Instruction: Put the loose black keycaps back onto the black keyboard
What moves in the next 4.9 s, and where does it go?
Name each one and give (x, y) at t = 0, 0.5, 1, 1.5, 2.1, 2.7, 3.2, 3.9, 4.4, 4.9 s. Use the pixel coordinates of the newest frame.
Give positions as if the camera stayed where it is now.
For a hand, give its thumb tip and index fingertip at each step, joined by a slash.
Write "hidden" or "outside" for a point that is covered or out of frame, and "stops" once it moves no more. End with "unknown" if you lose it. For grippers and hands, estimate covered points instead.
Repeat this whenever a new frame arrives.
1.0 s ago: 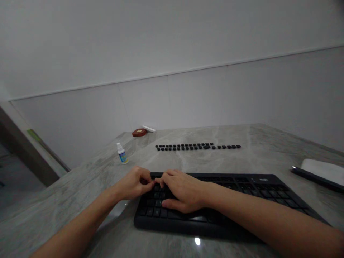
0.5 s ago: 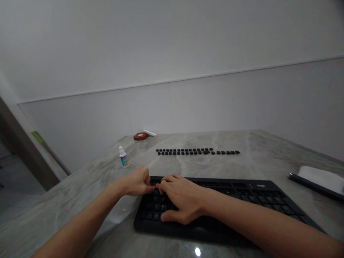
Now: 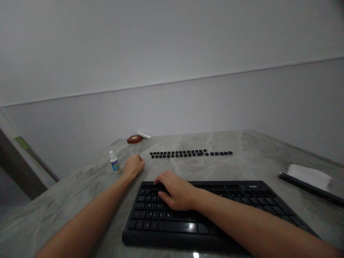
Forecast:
black keycap: (153, 156) (152, 157) (150, 160) (163, 164) (162, 170) (151, 186) (150, 187) (150, 192) stops
left hand: (141, 160)/(142, 162) (147, 162)/(155, 154) (152, 162)/(154, 159) (166, 168)/(171, 163) (164, 172)/(166, 169) (153, 189)/(155, 184) (151, 190)/(150, 189) (149, 195)/(147, 198) stops
right hand: (161, 195)/(154, 186) (161, 194)/(155, 187) (166, 185)/(160, 182) (169, 165)/(170, 167) (166, 172)/(166, 168) (160, 190)/(156, 185) (161, 189)/(158, 186) (163, 191)/(158, 190) (162, 191)/(158, 191) (162, 193)/(153, 192)

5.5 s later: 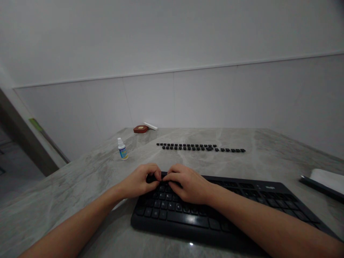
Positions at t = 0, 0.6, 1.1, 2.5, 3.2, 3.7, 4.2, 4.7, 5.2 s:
black keycap: (164, 148) (164, 148) (164, 148) (164, 148) (164, 148) (161, 151) (164, 169) (168, 170) (170, 172)
left hand: (158, 183)/(160, 183) (159, 184)/(158, 187) (159, 183)/(157, 191) (146, 158)/(148, 158) (158, 153)/(166, 146) (161, 153)/(164, 152) (162, 168)/(166, 166) (165, 172)/(170, 170) (165, 175)/(171, 173)
right hand: (171, 184)/(162, 182) (170, 185)/(162, 184) (168, 191)/(163, 191) (166, 189)/(165, 191) (167, 188)/(165, 191) (173, 172)/(171, 177) (170, 173)/(168, 165) (169, 175)/(168, 170) (171, 176)/(171, 173)

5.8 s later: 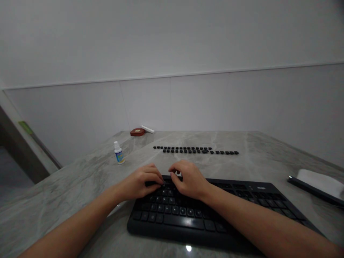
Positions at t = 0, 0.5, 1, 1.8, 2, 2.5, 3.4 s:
left hand: (160, 185)/(165, 187) (161, 187)/(163, 191) (162, 187)/(162, 191) (160, 188)/(160, 194) (161, 188)/(158, 195) (164, 181)/(161, 187) (156, 173)/(161, 178)
right hand: (173, 175)/(170, 174) (172, 174)/(170, 175) (172, 179)/(167, 179) (173, 189)/(164, 192) (175, 190)/(166, 195) (176, 182)/(167, 186) (163, 150)/(164, 149)

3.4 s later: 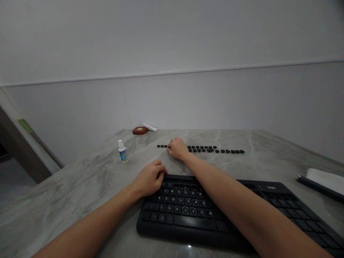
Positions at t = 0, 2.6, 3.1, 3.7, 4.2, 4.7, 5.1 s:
black keycap: (169, 148) hidden hidden (177, 181) (176, 184) stops
left hand: (163, 172)/(168, 177) (143, 169)/(148, 171) (143, 161)/(141, 169) (172, 183)/(178, 180) (172, 185)/(178, 181) (167, 183)/(178, 187) (166, 184)/(179, 190)

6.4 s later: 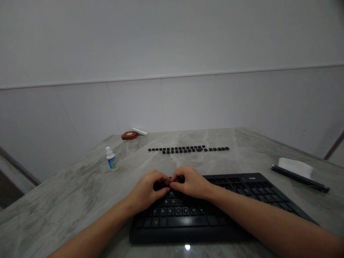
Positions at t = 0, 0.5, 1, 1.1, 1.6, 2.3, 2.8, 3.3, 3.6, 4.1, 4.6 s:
left hand: (167, 189)/(171, 184) (167, 188)/(170, 184) (167, 188)/(170, 185) (167, 189)/(170, 186) (167, 189)/(171, 186) (167, 189)/(166, 193) (165, 191)/(166, 194) (168, 194)/(165, 197) (159, 179)/(166, 179) (136, 166)/(141, 165) (139, 167)/(144, 166)
right hand: (172, 185)/(171, 187) (171, 184)/(170, 186) (171, 185)/(170, 186) (172, 185)/(170, 187) (171, 185)/(170, 187) (172, 184)/(169, 186) (178, 188)/(172, 191) (174, 191)/(180, 197) (178, 169)/(178, 174) (165, 150)/(163, 148) (165, 155)/(163, 149)

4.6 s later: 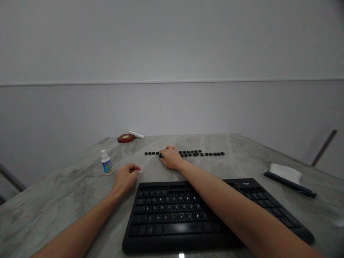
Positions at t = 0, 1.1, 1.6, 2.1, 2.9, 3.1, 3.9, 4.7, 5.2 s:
black keycap: (161, 156) (173, 181) (174, 181) (170, 191) (171, 192) (171, 192) (171, 194) hidden hidden
left hand: (135, 171)/(140, 170) (161, 200)/(171, 180) (159, 199)/(173, 181) (161, 194)/(170, 195) (162, 196)/(175, 197) (161, 197)/(176, 197) (164, 197)/(174, 202) (158, 184)/(163, 186) (159, 185)/(164, 186)
right hand: (161, 159)/(160, 153) (177, 184)/(174, 171) (176, 184)/(172, 172) (172, 195)/(171, 195) (174, 194)/(171, 197) (178, 194)/(171, 198) (181, 195)/(173, 201) (183, 171)/(177, 172) (167, 155)/(164, 153)

